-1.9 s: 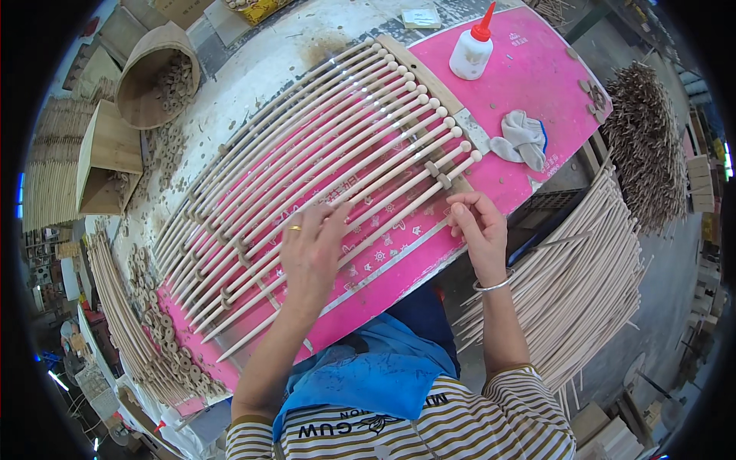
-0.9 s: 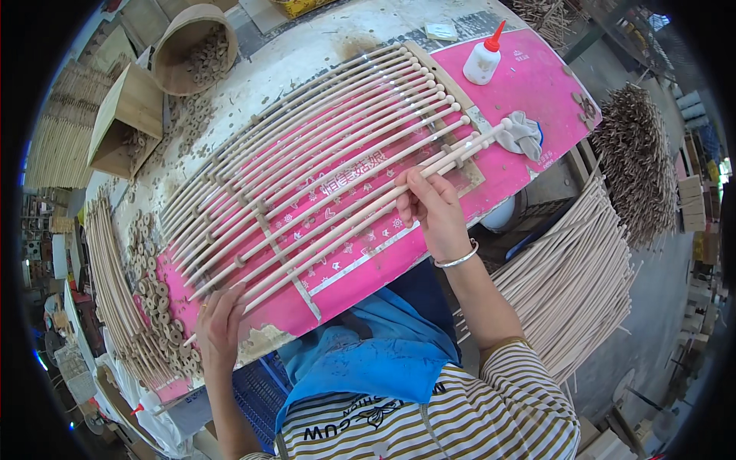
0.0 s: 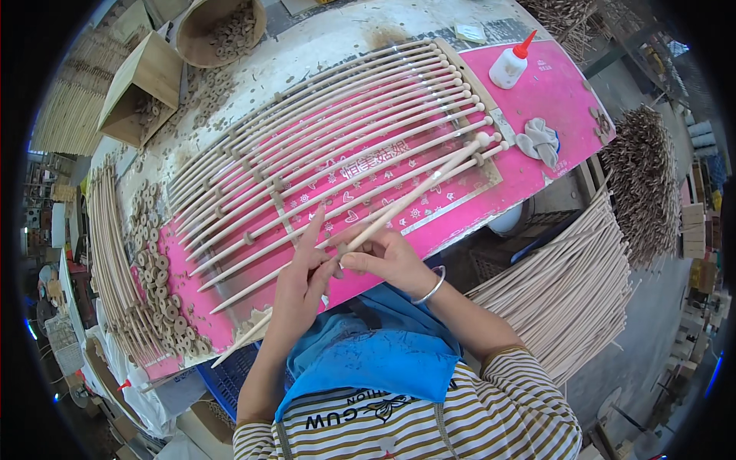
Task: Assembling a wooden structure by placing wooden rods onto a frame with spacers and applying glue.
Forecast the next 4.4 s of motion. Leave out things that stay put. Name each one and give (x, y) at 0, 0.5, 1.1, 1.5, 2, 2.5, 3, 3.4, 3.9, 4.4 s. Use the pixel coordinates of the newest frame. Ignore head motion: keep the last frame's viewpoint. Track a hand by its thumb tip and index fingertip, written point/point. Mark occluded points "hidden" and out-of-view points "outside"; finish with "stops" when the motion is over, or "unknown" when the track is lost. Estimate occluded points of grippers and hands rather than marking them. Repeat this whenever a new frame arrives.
wooden rod with ball end: (354, 245) (350, 249) (350, 248) (353, 248) (376, 233) (364, 208) (349, 207) stops
wooden rod with ball end: (338, 192) (338, 192) (338, 192) (338, 192) (337, 195) (350, 150) (336, 176) (330, 183) (347, 204) (361, 201)
left hand: (331, 262)/(315, 210) (320, 278)/(327, 252) (326, 266)/(333, 245) (335, 259)/(343, 239) (340, 203)/(349, 180) (315, 180)/(320, 165) (297, 209)/(291, 196) (297, 206)/(295, 198) (318, 218)/(322, 198) (230, 290)/(226, 264)
right hand: (348, 249)/(334, 233) (415, 196)/(408, 180) (434, 195)/(427, 185) (446, 194)/(438, 185) (438, 184)/(423, 192) (445, 153)/(428, 162) (438, 140)/(422, 155) (474, 168)/(454, 171) (390, 202)/(371, 189) (443, 159)/(419, 172)

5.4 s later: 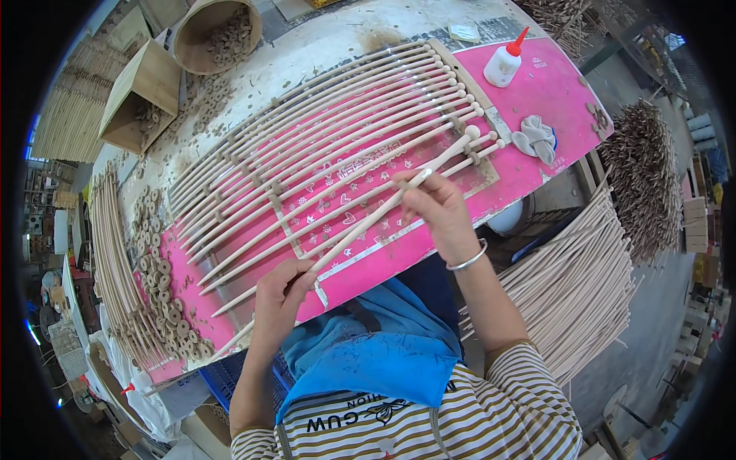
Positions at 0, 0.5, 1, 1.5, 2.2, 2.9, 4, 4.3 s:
wooden rod with ball end: (339, 212) (339, 212) (339, 212) (339, 212) (339, 212) (357, 209) (349, 218) (344, 206)
wooden rod with ball end: (353, 236) (356, 237) (358, 233) (355, 188) stops
left hand: (313, 277)/(313, 271) (312, 277)/(310, 269) (324, 259)/(323, 250) (353, 197)/(352, 189) (351, 200)/(358, 180) (348, 201)/(358, 185) (353, 217)/(364, 195) (355, 218)/(367, 196)
right hand: (404, 196)/(394, 178) (435, 186)/(421, 175) (446, 176)/(441, 182) (453, 178)/(453, 181) (474, 164)/(471, 158) (467, 142)/(463, 132) (477, 152)/(475, 143) (493, 150)/(492, 141)

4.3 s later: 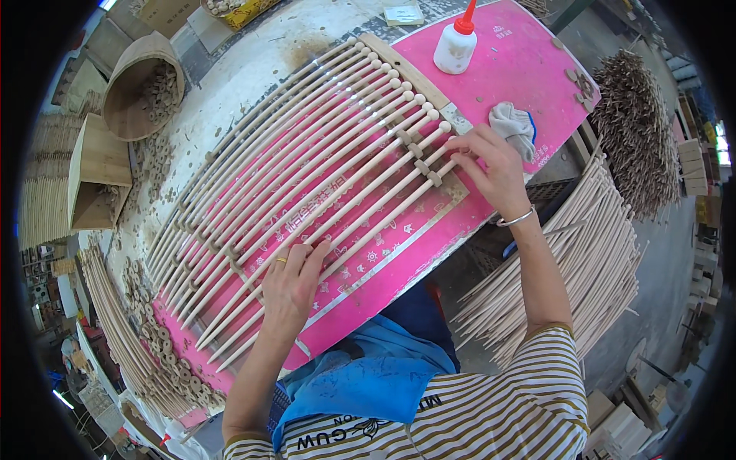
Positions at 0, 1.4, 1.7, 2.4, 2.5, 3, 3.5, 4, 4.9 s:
wooden rod with ball end: (299, 201) (299, 201) (299, 201) (299, 201) (295, 201) (311, 204) (301, 231) (312, 256) (316, 269)
left hand: (316, 267)/(323, 242) (325, 291)/(328, 263) (316, 288)/(326, 262) (266, 258)/(262, 236) (260, 251)/(258, 233) (245, 287)/(244, 269) (226, 334)/(197, 311) (291, 306)/(277, 303) (276, 336)/(273, 322)
right hand: (457, 157)/(454, 147) (468, 180)/(467, 167) (442, 191)/(434, 171) (453, 194)/(454, 177) (450, 201)/(450, 185) (354, 224)/(340, 217) (395, 165)/(377, 183) (295, 268)/(291, 280) (353, 238)/(342, 219)

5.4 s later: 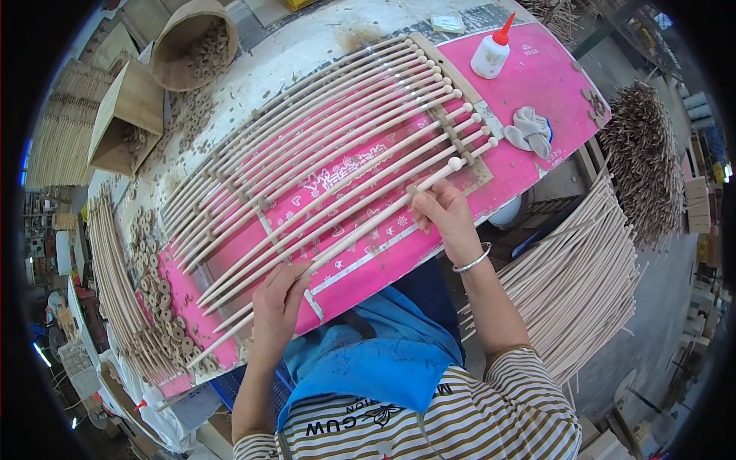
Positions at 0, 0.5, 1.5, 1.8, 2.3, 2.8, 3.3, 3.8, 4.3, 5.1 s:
wooden rod with ball end: (338, 247) (348, 204) (340, 202) (340, 202) (340, 202) (340, 202) (340, 202) (340, 202) hidden hidden
wooden rod with ball end: (313, 166) (313, 166) (311, 170) (320, 169) (330, 210) (341, 237) (338, 250) (340, 251) (353, 222) (353, 210)
left hand: (306, 281)/(306, 266) (331, 218)/(331, 203) (306, 179)/(310, 165) (291, 194)/(300, 174) (254, 286)/(236, 259) (312, 270)/(308, 257) (299, 290)/(299, 279) (315, 280)/(315, 269) (346, 231)/(350, 212) (354, 204)/(359, 185)
right hand: (412, 195)/(405, 181) (465, 166)/(460, 171) (462, 179)/(454, 179) (427, 184)/(418, 171) (415, 156)/(397, 170) (321, 251)/(311, 238) (391, 201)/(385, 189) (426, 203)/(418, 192) (474, 168)/(471, 170) (469, 178)/(466, 177)

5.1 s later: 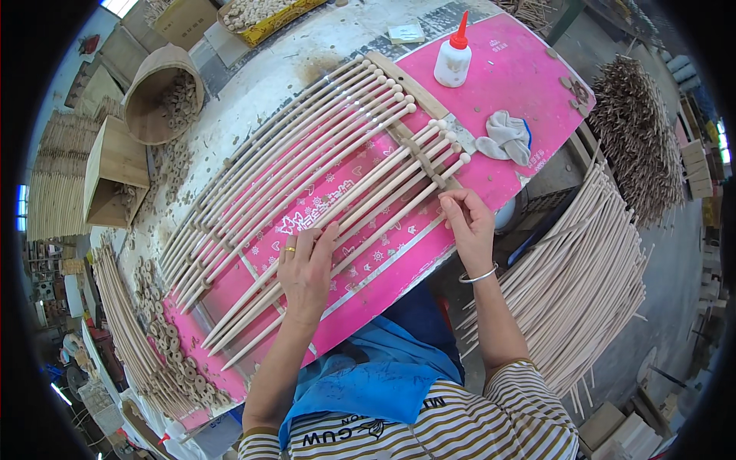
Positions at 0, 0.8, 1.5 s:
wooden rod with ball end: (290, 197) (301, 210) (307, 227)
left hand: (330, 243)/(332, 224) (257, 268)/(259, 249) (215, 341)/(186, 319)
right hand: (444, 199)/(442, 198) (375, 215)/(364, 202) (376, 163)/(362, 174)

